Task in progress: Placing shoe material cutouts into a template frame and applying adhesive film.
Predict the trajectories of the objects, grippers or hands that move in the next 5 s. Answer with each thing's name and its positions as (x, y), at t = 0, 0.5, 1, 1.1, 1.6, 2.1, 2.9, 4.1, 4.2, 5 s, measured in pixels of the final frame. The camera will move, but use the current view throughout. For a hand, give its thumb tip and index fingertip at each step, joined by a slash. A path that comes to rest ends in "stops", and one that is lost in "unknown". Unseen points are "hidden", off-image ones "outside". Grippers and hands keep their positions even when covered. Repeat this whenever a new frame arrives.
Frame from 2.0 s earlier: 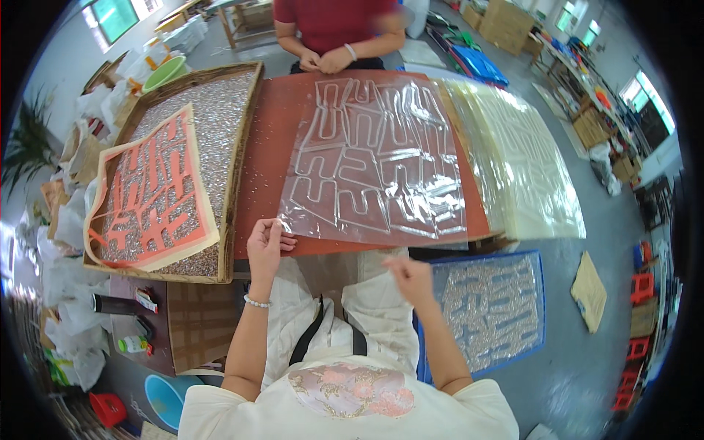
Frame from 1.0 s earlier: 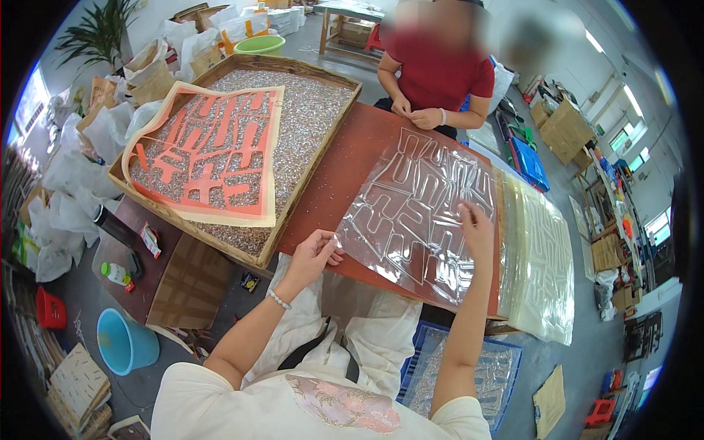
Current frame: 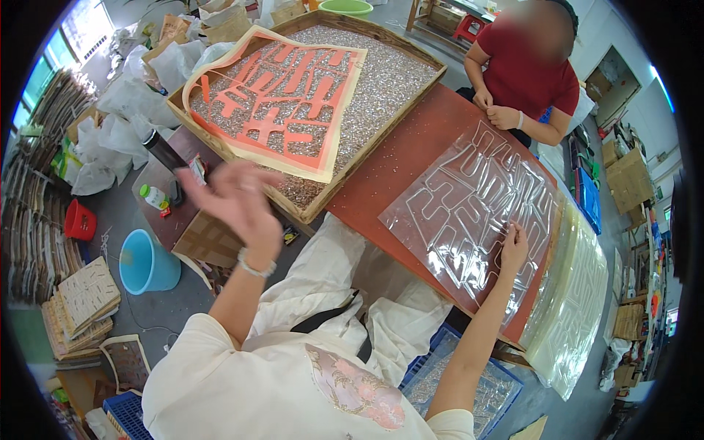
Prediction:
clear sheet with white outlines: (479, 211) (479, 211) (479, 211) (479, 211) (479, 211) (479, 211) (479, 211) (479, 211) (479, 211) (457, 224)
thin transparent film: (479, 211) (479, 211) (479, 211) (479, 211) (479, 211) (479, 211) (479, 211) (484, 214) (486, 216) (453, 218)
left hand: (247, 179)/(192, 164) (137, 178)/(126, 177) (484, 158)/(487, 139) (490, 172)/(498, 153) (497, 141)/(504, 120) (501, 134)/(501, 110) (492, 142)/(492, 142) (487, 175)/(491, 172) (488, 175)/(491, 172) (469, 202)/(472, 201)
right hand: (511, 227)/(511, 223) (517, 230)/(518, 227) (512, 228)/(511, 226) (515, 225)/(514, 223) (519, 219)/(518, 218) (514, 218)/(513, 217) (509, 218)/(509, 216) (501, 161)/(495, 150) (502, 166)/(498, 157) (486, 212)/(487, 195)

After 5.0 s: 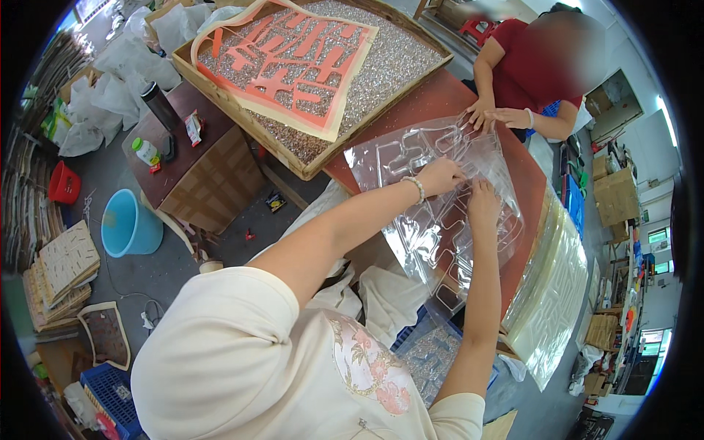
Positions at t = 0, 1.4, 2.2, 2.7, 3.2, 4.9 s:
clear sheet with white outlines: (445, 203) (449, 184) stops
thin transparent film: (440, 198) (438, 170) (464, 173) (478, 186) (459, 203) (439, 245)
left hand: (460, 182)/(463, 182) (436, 185)/(441, 181) (446, 196)/(452, 190) (446, 199)/(451, 198) (410, 198)/(409, 198) (406, 163)/(433, 161)
right hand: (475, 194)/(477, 178) (475, 189)/(473, 174) (513, 186)/(515, 174) (525, 212)/(528, 199) (492, 255)/(501, 240) (412, 354)/(428, 341)

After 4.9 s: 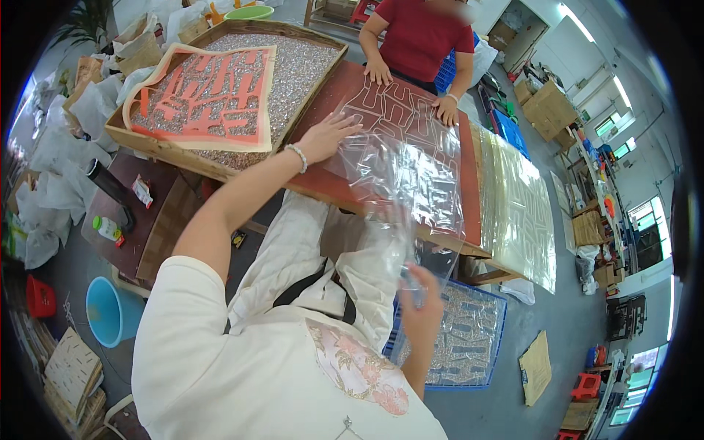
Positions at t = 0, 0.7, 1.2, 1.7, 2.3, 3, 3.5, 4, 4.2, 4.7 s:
orange cutout template with tape border: (209, 93) (209, 93) (209, 93) (209, 93) (209, 93) (209, 93) (209, 93) (209, 93) (210, 94) (219, 65)
thin transparent film: (391, 192) (441, 256) (459, 312) (505, 243) (563, 169) (525, 197) (519, 204) stops
left hand: (339, 141)/(361, 131) (351, 245)/(373, 218) (414, 371)/(421, 361) (506, 163)/(506, 162) (556, 109)/(553, 99) (492, 156)/(498, 136) (312, 80)/(307, 62) (127, 115)/(115, 116) (136, 96)/(125, 96) outside
right hand: (407, 284)/(415, 267) (538, 381)/(526, 364) (542, 439)/(547, 423) (577, 297)/(578, 289) (626, 212)/(625, 213) (532, 275)/(535, 271) (521, 290)/(535, 300) (416, 265)/(416, 256) (371, 247)/(366, 235) (324, 234)/(320, 228)

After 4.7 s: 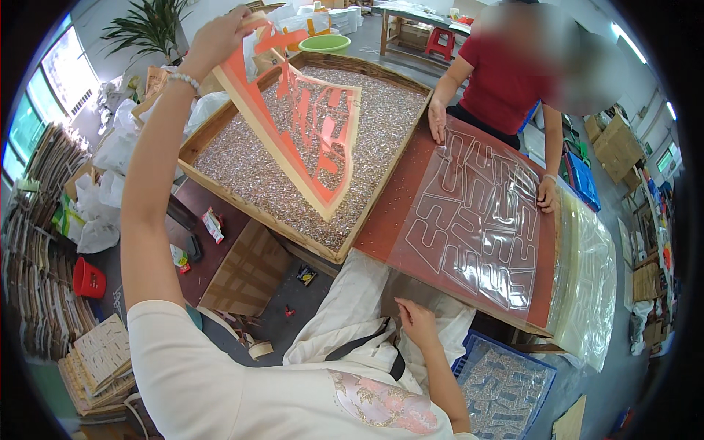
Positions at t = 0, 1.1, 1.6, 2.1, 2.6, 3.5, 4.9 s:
orange cutout template with tape border: (303, 121) (326, 81) (322, 64) (461, 108) (484, 162) (482, 200) (472, 214)
left hand: (250, 29)/(246, 22) outside outside outside (417, 179)/(419, 174) (442, 212)/(445, 215) (427, 200)/(418, 174)
right hand: (403, 309)/(400, 302) (413, 311)/(410, 305) (401, 301)/(397, 292) (462, 201)/(419, 195) (579, 258)/(575, 258) (539, 267)/(531, 276) (516, 290)/(508, 299)

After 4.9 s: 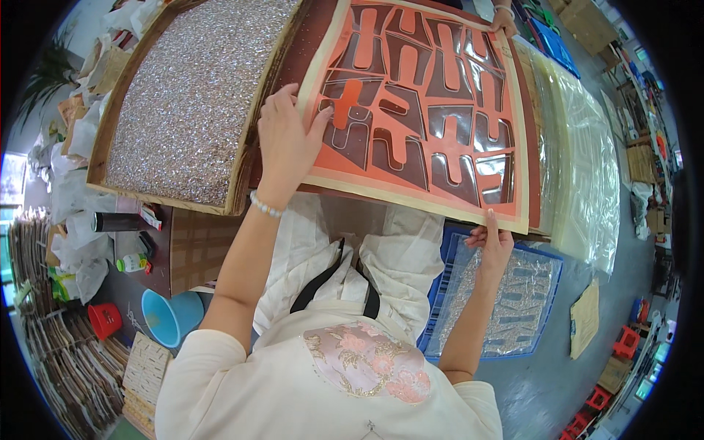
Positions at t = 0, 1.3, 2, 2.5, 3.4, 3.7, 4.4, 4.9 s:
orange cutout template with tape border: (416, 104) (410, 107) (416, 109) (414, 111) (386, 102) stops
left hand: (319, 113)/(290, 83) (312, 133)/(300, 135) (318, 116)/(298, 114) (305, 148)/(296, 158) (294, 155)/(279, 168) (292, 161)/(280, 167) (295, 166)/(286, 174) (297, 169)/(290, 176)
right hand: (493, 211)/(483, 221) (491, 218)/(483, 224) (506, 233)/(498, 245) (339, 130)/(332, 107) (336, 110)/(341, 93) (338, 115)/(341, 102) (342, 120)/(350, 109) (345, 119)/(354, 109)

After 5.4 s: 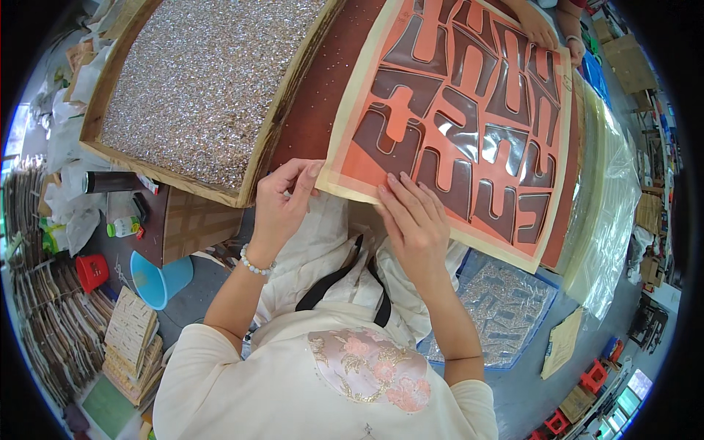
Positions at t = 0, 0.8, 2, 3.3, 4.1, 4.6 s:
orange cutout template with tape border: (462, 115) (461, 116) (486, 132) (518, 135) (502, 147) (501, 144)
clear sheet with white outlines: (462, 121) (462, 121) (462, 121) (504, 158) (501, 147) (501, 147)
left hand: (317, 168)/(323, 168) (339, 194)/(327, 156) (447, 232)/(476, 211) (469, 165)/(470, 175) (481, 218)/(474, 216) (477, 219)/(470, 215)
right hand: (384, 208)/(386, 188) (383, 211)/(386, 196) (499, 247)/(483, 249) (528, 259)/(516, 260) (537, 261)/(531, 268) (544, 264)/(538, 273)

